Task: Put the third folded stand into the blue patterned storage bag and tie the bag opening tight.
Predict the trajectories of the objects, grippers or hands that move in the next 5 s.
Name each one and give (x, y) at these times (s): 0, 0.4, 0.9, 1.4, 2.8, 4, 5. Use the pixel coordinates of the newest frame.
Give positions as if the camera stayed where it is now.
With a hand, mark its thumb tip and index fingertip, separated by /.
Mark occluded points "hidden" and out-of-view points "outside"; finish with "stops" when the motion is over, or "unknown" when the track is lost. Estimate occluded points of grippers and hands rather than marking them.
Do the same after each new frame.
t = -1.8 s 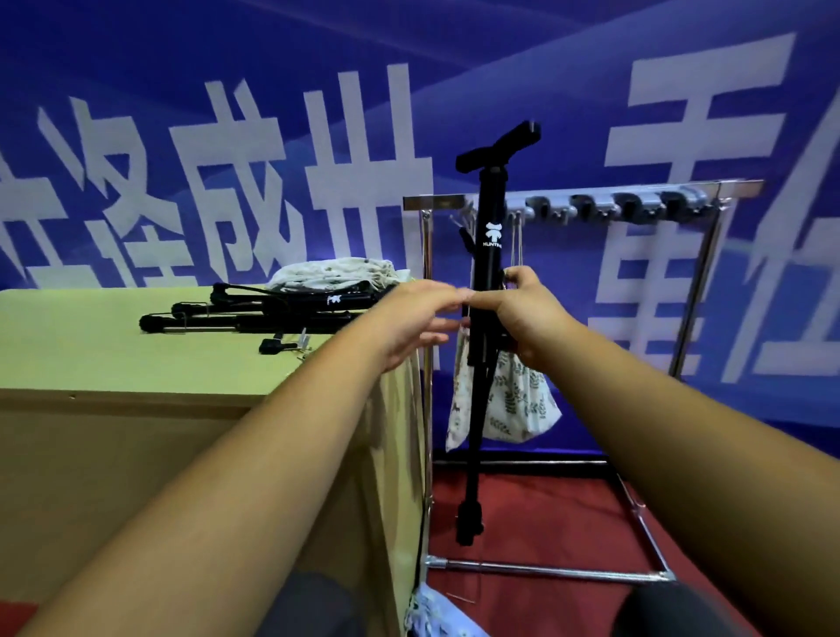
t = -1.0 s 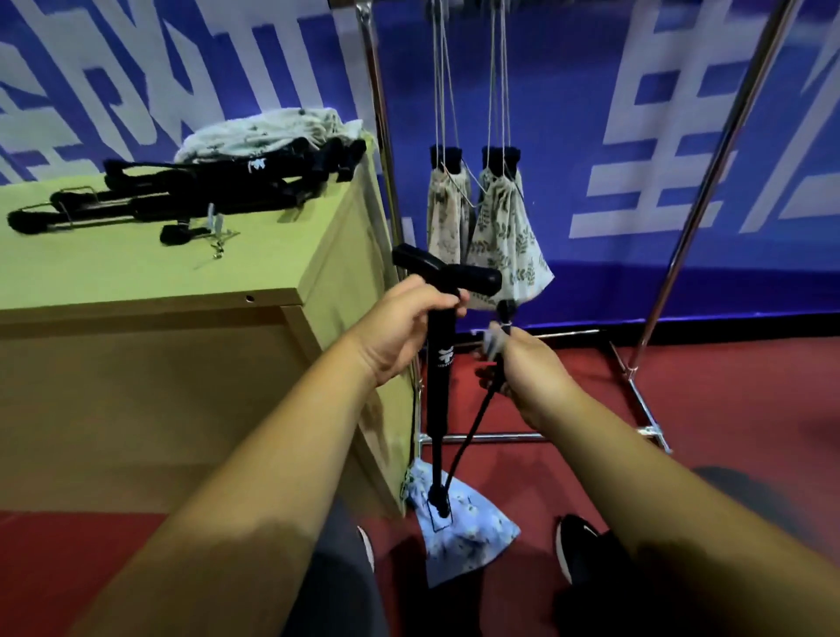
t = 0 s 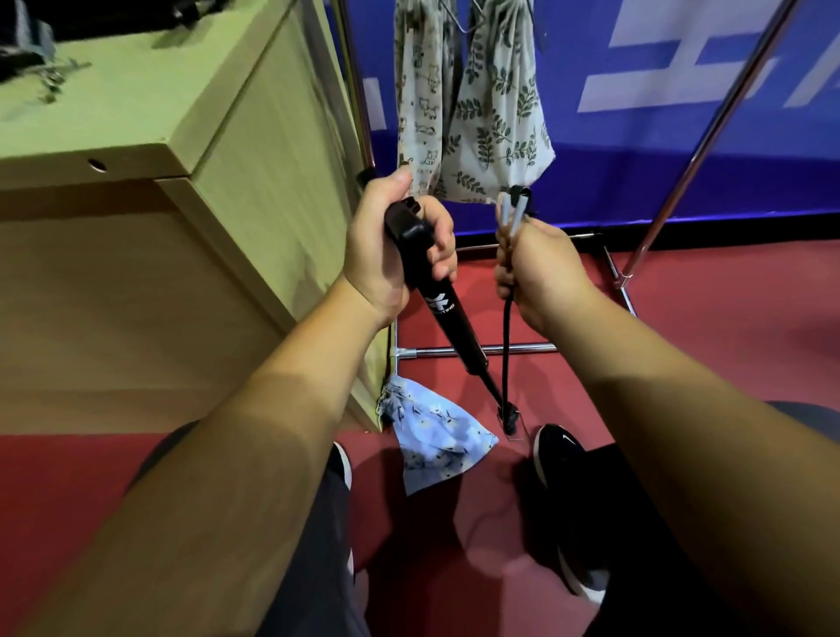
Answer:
black folding hand pump (stand): (450, 318) (451, 335) (455, 352) (455, 355) (464, 351) (439, 355) (483, 369)
left hand: (414, 179)/(446, 246) (444, 209)/(462, 265) (486, 242)/(493, 274) (502, 259)/(495, 297) (504, 269)/(514, 286) (486, 242)/(478, 282) (420, 214)/(453, 248)
right hand: (498, 209)/(511, 236) (488, 192)/(507, 238) (510, 173)/(525, 223) (539, 152)/(540, 208) (526, 151)/(508, 194) (455, 183)/(450, 199) (434, 334)/(442, 334)

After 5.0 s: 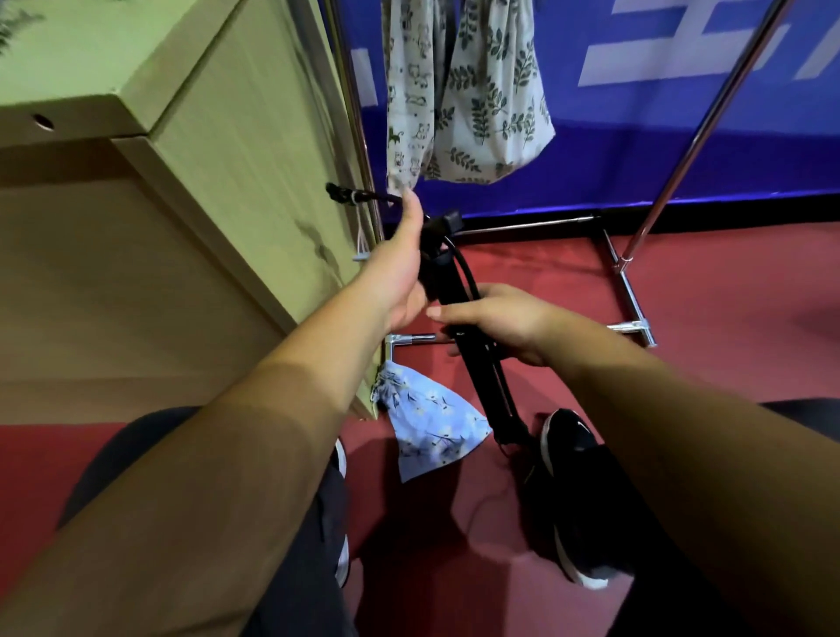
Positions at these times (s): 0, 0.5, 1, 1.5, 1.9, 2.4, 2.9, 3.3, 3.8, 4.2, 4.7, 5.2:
black folding hand pump (stand): (478, 352) (493, 430) (501, 437) (480, 406) (506, 369) (485, 381) (455, 344) (468, 328) (508, 320) (552, 330) (573, 326) (572, 331)
blue floral drawstring bag: (430, 420) (430, 420) (433, 416) (430, 409) (410, 371) (380, 403) (395, 352) (392, 343) (382, 333) (389, 325) (395, 312) (399, 322)
left hand: (410, 187)/(446, 226) (407, 386)/(404, 389) (398, 399)/(396, 401) (423, 371)/(422, 363) (402, 320)/(421, 307) (386, 308)/(407, 303) (376, 302)/(372, 316) (368, 298)/(373, 297) (374, 271)/(387, 268) (369, 261)/(389, 260) (362, 226)/(370, 237) (378, 223)/(394, 234)
right hand: (426, 315)/(434, 316) (452, 389)/(471, 407) (468, 395)/(482, 404) (458, 368)/(460, 374) (456, 325)/(442, 308) (425, 330)/(419, 320) (407, 296)/(388, 287) (420, 293)/(401, 280) (425, 269)/(451, 277) (466, 286)/(482, 289) (492, 285)/(509, 284) (495, 295)/(506, 293)

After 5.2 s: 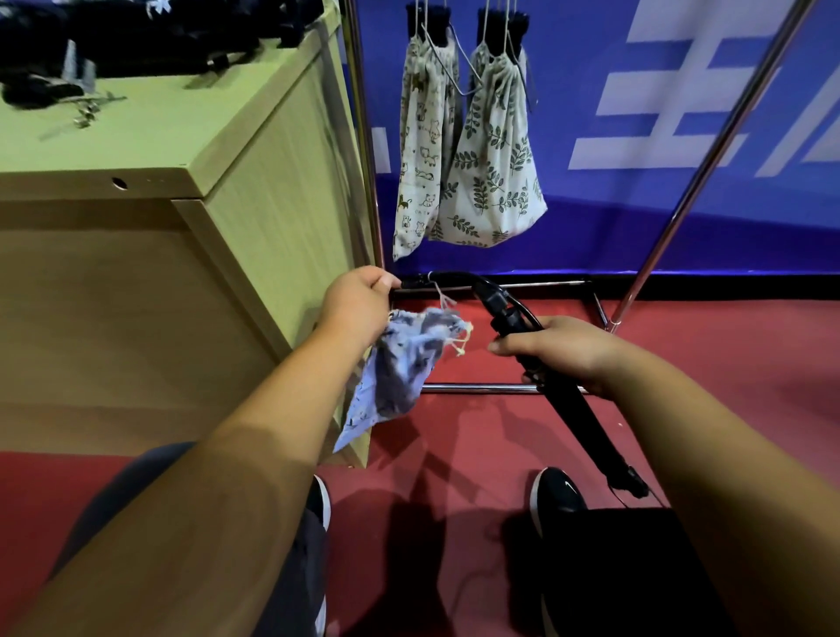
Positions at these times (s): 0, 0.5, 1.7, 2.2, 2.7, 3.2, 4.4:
black folding hand pump (stand): (558, 386) (547, 399) (496, 412) (490, 402) (499, 411) (507, 417) (522, 406)
blue floral drawstring bag: (398, 368) (393, 428) (409, 403) (402, 368) (393, 383) (404, 339) (416, 359)
left hand: (385, 276)/(398, 287) (382, 360)/(375, 359) (405, 331)/(417, 333) (373, 307)/(387, 304) (382, 301)/(385, 305) (372, 305)/(385, 268) (424, 300)/(432, 284)
right hand: (488, 349)/(498, 347) (471, 368)/(490, 369) (451, 364)/(436, 358) (456, 354)/(433, 344) (470, 372)/(440, 363) (476, 384)/(446, 377) (459, 366)/(469, 361)

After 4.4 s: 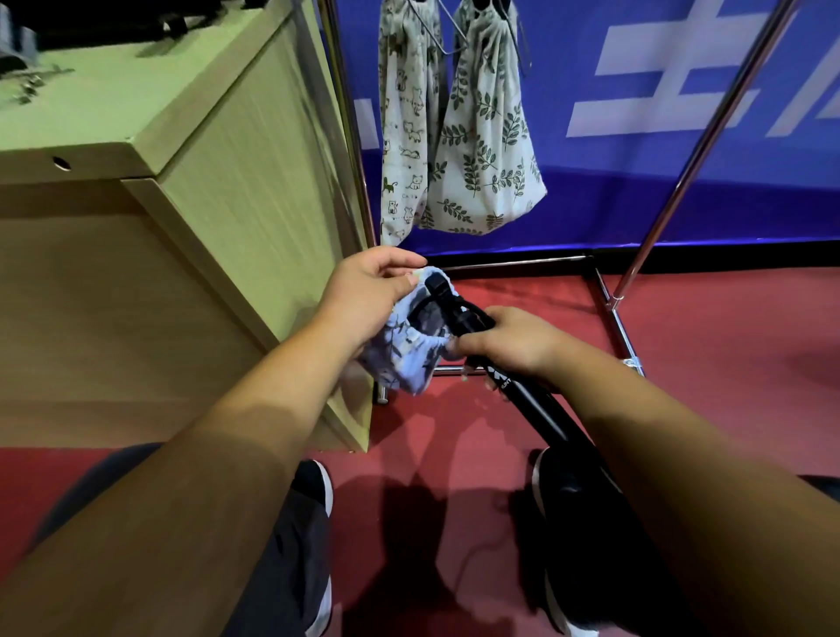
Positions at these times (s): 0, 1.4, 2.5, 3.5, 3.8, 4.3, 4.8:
black folding hand pump (stand): (518, 390) (515, 396) (475, 328) (430, 276) (424, 291) (430, 366) (450, 336)
blue floral drawstring bag: (407, 344) (427, 343) (414, 369) (436, 385) (429, 382) (478, 376) (429, 384)
left hand: (414, 282)/(421, 266) (437, 281)/(447, 264) (430, 329)/(472, 299) (431, 326)/(445, 298) (428, 339)/(431, 309) (395, 339)/(401, 341) (420, 308)/(396, 316)
right hand: (452, 350)/(463, 344) (447, 360)/(461, 372) (467, 309)/(445, 318) (496, 325)/(497, 351) (474, 293)/(473, 308) (481, 292)/(484, 314) (478, 306)/(478, 308)

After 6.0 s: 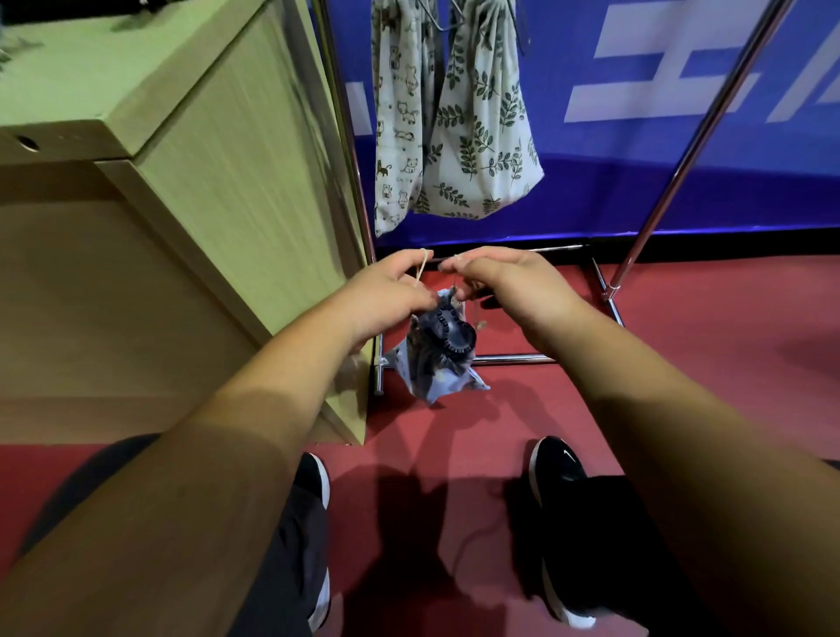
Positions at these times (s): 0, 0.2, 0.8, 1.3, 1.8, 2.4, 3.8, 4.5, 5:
black folding hand pump (stand): (450, 335) (455, 336) (489, 278) (459, 305) (482, 282) (451, 286) (443, 320) (432, 311) (443, 299)
blue floral drawstring bag: (430, 365) (446, 365) (416, 343) (414, 366) (400, 328) (415, 375) (417, 373) (386, 409) (426, 356)
left hand: (434, 307)/(434, 257) (435, 311)/(430, 261) (347, 264)/(356, 234) (368, 191)/(389, 241) (319, 165)/(356, 224) (359, 173)/(399, 257) (404, 201)/(397, 278) (395, 212)/(367, 288) (432, 242)/(421, 261)
right hand: (459, 265)/(444, 269) (473, 278)/(445, 257) (547, 236)/(529, 247) (510, 207)/(454, 258) (563, 223)/(498, 262) (568, 186)/(495, 227) (498, 208)/(478, 259) (486, 207)/(485, 278) (444, 208)/(436, 251)

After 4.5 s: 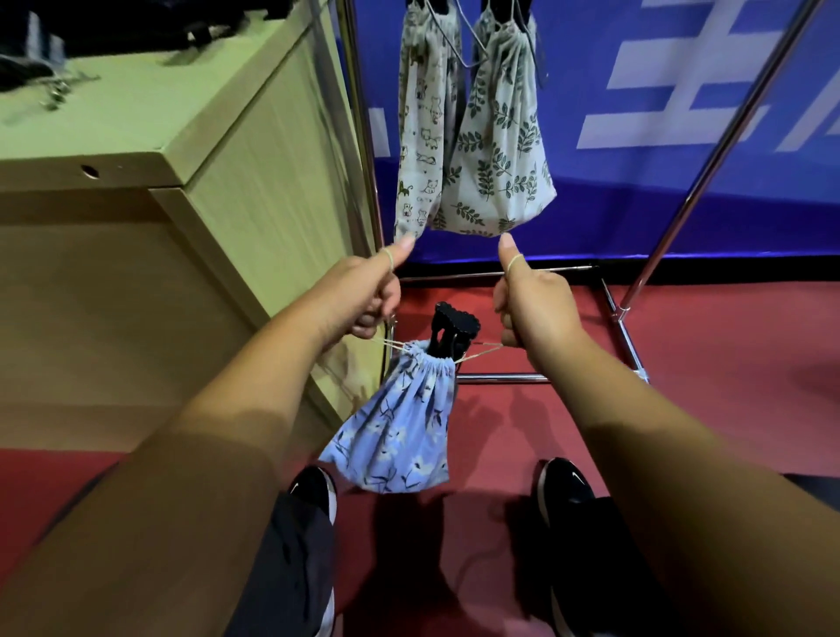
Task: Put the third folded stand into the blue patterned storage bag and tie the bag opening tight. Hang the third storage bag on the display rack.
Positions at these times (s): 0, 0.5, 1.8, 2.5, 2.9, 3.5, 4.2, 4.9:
black folding hand pump (stand): (450, 332) (462, 320) (540, 312) (704, 26) outside outside outside outside
blue floral drawstring bag: (402, 427) (440, 382) outside hidden hidden outside outside outside
left hand: (419, 237)/(388, 308) (453, 266)/(440, 283) (505, 214)/(518, 228) outside outside outside outside outside
right hand: (505, 233)/(502, 301) (465, 233)/(456, 274) (560, 208)/(560, 233) outside outside outside outside outside

